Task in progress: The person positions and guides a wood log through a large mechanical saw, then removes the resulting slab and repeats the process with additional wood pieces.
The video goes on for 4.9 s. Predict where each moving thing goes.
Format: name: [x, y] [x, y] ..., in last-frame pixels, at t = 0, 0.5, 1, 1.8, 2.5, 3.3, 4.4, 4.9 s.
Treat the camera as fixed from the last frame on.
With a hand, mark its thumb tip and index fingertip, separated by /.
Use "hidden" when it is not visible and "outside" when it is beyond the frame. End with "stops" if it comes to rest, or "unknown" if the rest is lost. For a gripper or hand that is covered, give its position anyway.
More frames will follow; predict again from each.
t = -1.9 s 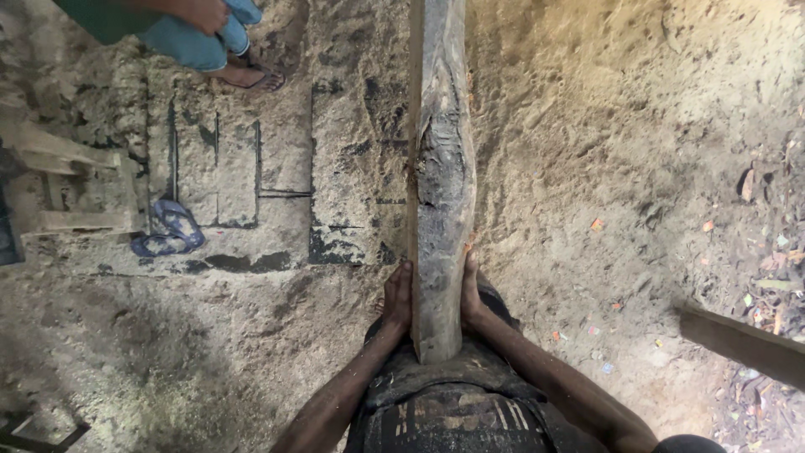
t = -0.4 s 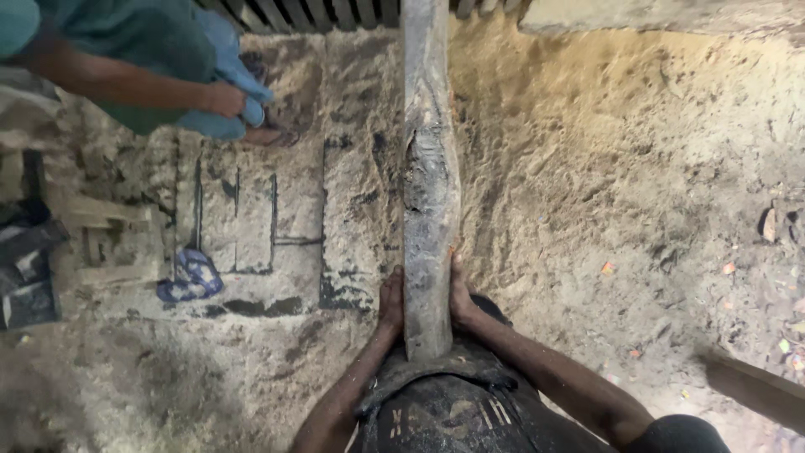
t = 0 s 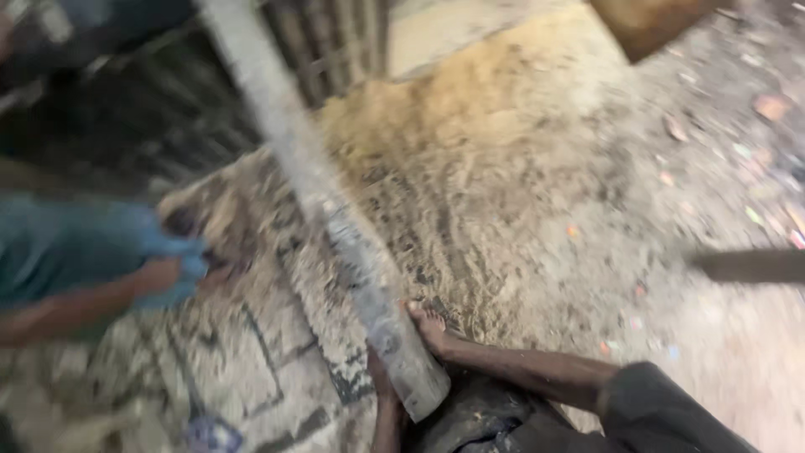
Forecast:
thick knotty grey log: [330, 214] [346, 229] [359, 233] [354, 227] [347, 222] [339, 203] [333, 170] [327, 177]
left hand: [378, 339]/[388, 326] [372, 332]/[390, 325] [373, 332]/[390, 331] [366, 317]/[384, 315] [358, 313]/[377, 311] [346, 291]/[368, 291] [344, 253]/[353, 251] [337, 264]/[347, 262]
right hand: [412, 304]/[404, 305] [417, 303]/[395, 319] [429, 301]/[404, 317] [416, 288]/[390, 303] [407, 285]/[389, 296] [402, 261]/[375, 279] [390, 220]/[369, 233] [385, 235]/[359, 248]

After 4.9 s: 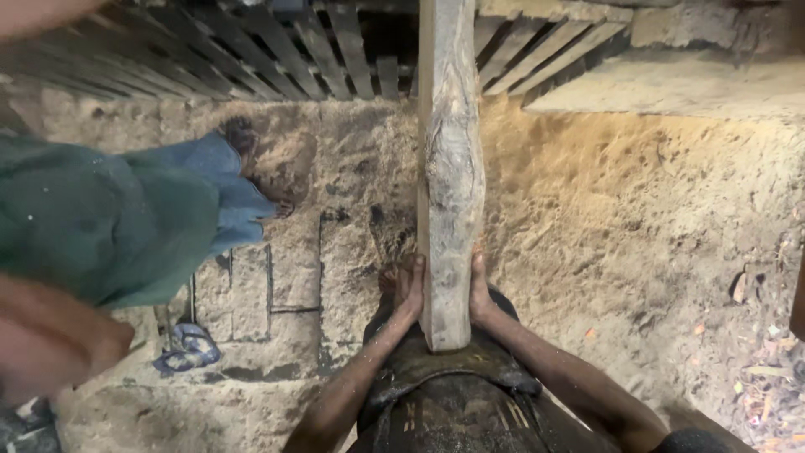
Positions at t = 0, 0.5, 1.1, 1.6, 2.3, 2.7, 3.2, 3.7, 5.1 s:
thick knotty grey log: [450, 174] [450, 164] [451, 146] [451, 127] [455, 90] [482, 69] [479, 61] [482, 26] outside
left hand: [419, 260]/[422, 259] [418, 244]/[427, 250] [420, 228]/[433, 235] [419, 207]/[431, 213] [421, 153]/[437, 156] [434, 179]/[440, 170] [423, 163]/[455, 152] [411, 101]/[415, 100] outside
right hand: [483, 259]/[444, 254] [484, 245]/[442, 244] [486, 227]/[446, 226] [481, 207]/[472, 195] [472, 143]/[479, 123] [511, 156]/[495, 134] [522, 134]/[501, 115] [527, 66]/[504, 53] [596, 168]/[585, 168]

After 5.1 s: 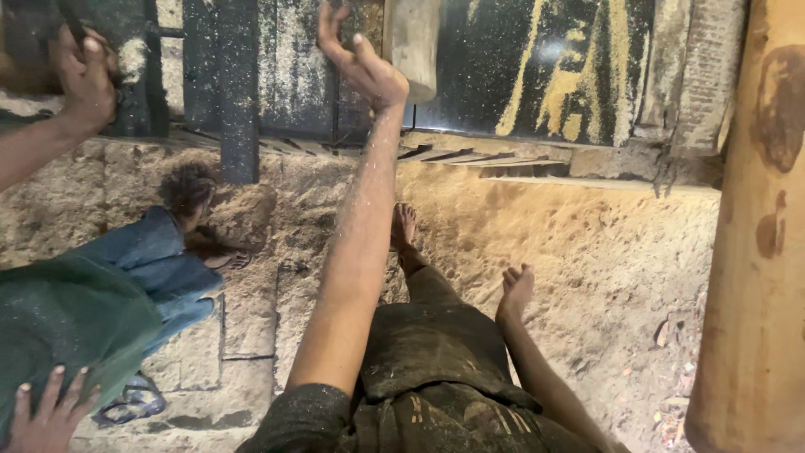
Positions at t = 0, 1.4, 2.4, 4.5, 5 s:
thick knotty grey log: [411, 48] outside hidden hidden hidden
left hand: [359, 34]/[323, 6] [307, 290]/[310, 289] [350, 345]/[347, 348] [355, 334]/[355, 333] [347, 347]/[343, 354]
right hand: [532, 264]/[524, 257] [494, 307]/[480, 304] [491, 303]/[474, 299] unknown

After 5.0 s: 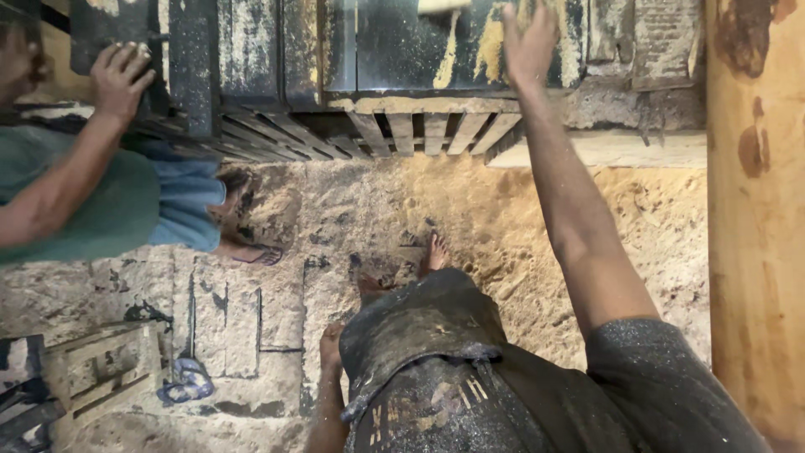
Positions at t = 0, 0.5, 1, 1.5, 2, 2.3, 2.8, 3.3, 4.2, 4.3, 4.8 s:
thin grey wood slab with orange scar: [443, 6] [442, 168] [375, 207] [319, 206] [319, 182] [326, 161] [315, 231] [300, 170] [400, 217] [396, 220] [396, 208]
left hand: [345, 310]/[341, 317] [372, 277]/[363, 261] [367, 316]/[371, 304] [288, 337]/[275, 324] [272, 304]/[254, 298] [289, 268]/[279, 258] [278, 352]/[266, 326] [133, 342]/[51, 342] [407, 296]/[392, 277] [399, 307]/[390, 290] [396, 327]/[393, 310]
right hand: [504, 11]/[539, 2] [437, 235]/[442, 225] [372, 328]/[377, 303] [276, 275]/[339, 219] [267, 238]/[335, 186] [283, 196]/[346, 145] [340, 218]/[350, 159] [362, 237]/[368, 217] [417, 293]/[434, 278] [414, 296]/[430, 283] [412, 279]/[418, 273]

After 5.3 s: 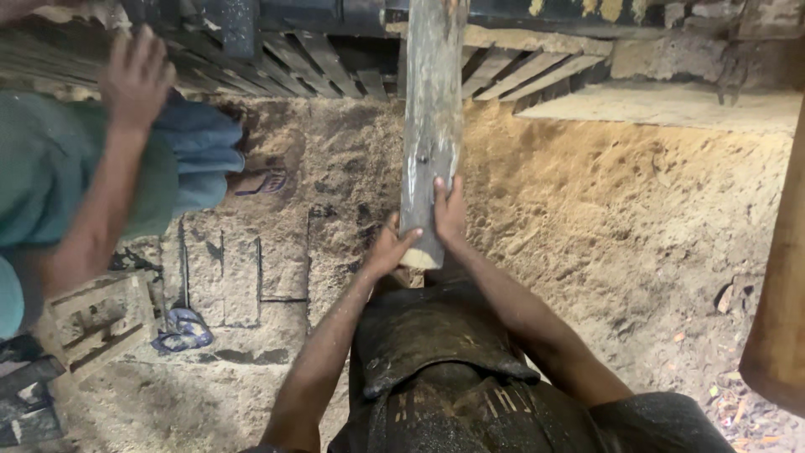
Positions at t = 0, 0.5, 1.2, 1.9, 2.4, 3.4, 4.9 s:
thin grey wood slab with orange scar: [433, 132] [442, 106] [445, 58] [633, 21] stops
wide weathered wood slab: hidden hidden hidden outside outside [434, 168] outside
left hand: [420, 231]/[412, 214] [423, 201]/[419, 193] [425, 140]/[423, 137] [385, 175]/[391, 183] [412, 189]/[408, 185] [417, 279]/[410, 262] [401, 68]/[400, 83]
right hand: [439, 180]/[444, 176] [446, 154]/[474, 130] [441, 143]/[463, 101] [477, 44]/[466, 26] [648, 27]/outside [430, 262]/[470, 226] [428, 60]/[433, 37]

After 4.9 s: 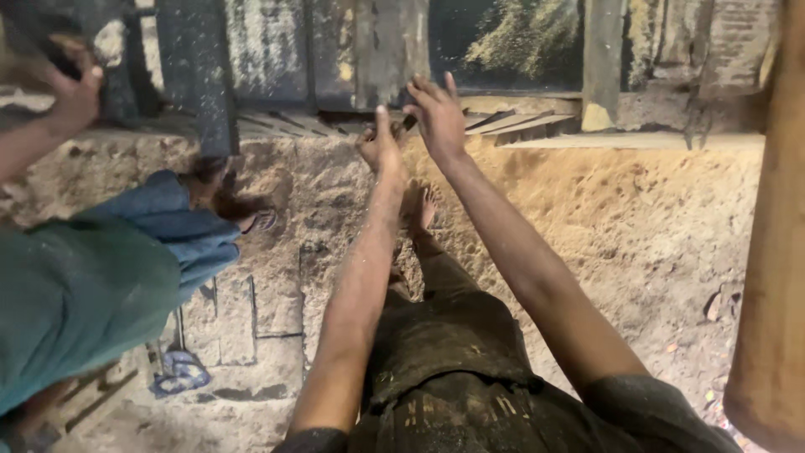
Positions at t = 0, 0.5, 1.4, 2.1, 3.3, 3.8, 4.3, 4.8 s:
thin grey wood slab with orange scar: [601, 63] [601, 63] [474, 231] [400, 278] [394, 253] [387, 226] [389, 189] [398, 164]
wide weathered wood slab: [391, 53] [373, 8] hidden hidden hidden hidden hidden hidden
left hand: [379, 117]/[380, 131] [382, 255]/[388, 259] [425, 287]/[426, 270] [390, 390]/[392, 377] [385, 334]/[394, 332] [380, 297]/[387, 292] [382, 258]/[388, 256] [391, 202]/[399, 198]
right hand: [405, 110]/[407, 88] [493, 80]/[509, 55] [444, 296]/[458, 270] [407, 388]/[418, 352] [399, 334]/[414, 296] [394, 294]/[408, 260] [398, 249]/[412, 216] [403, 247]/[409, 217]

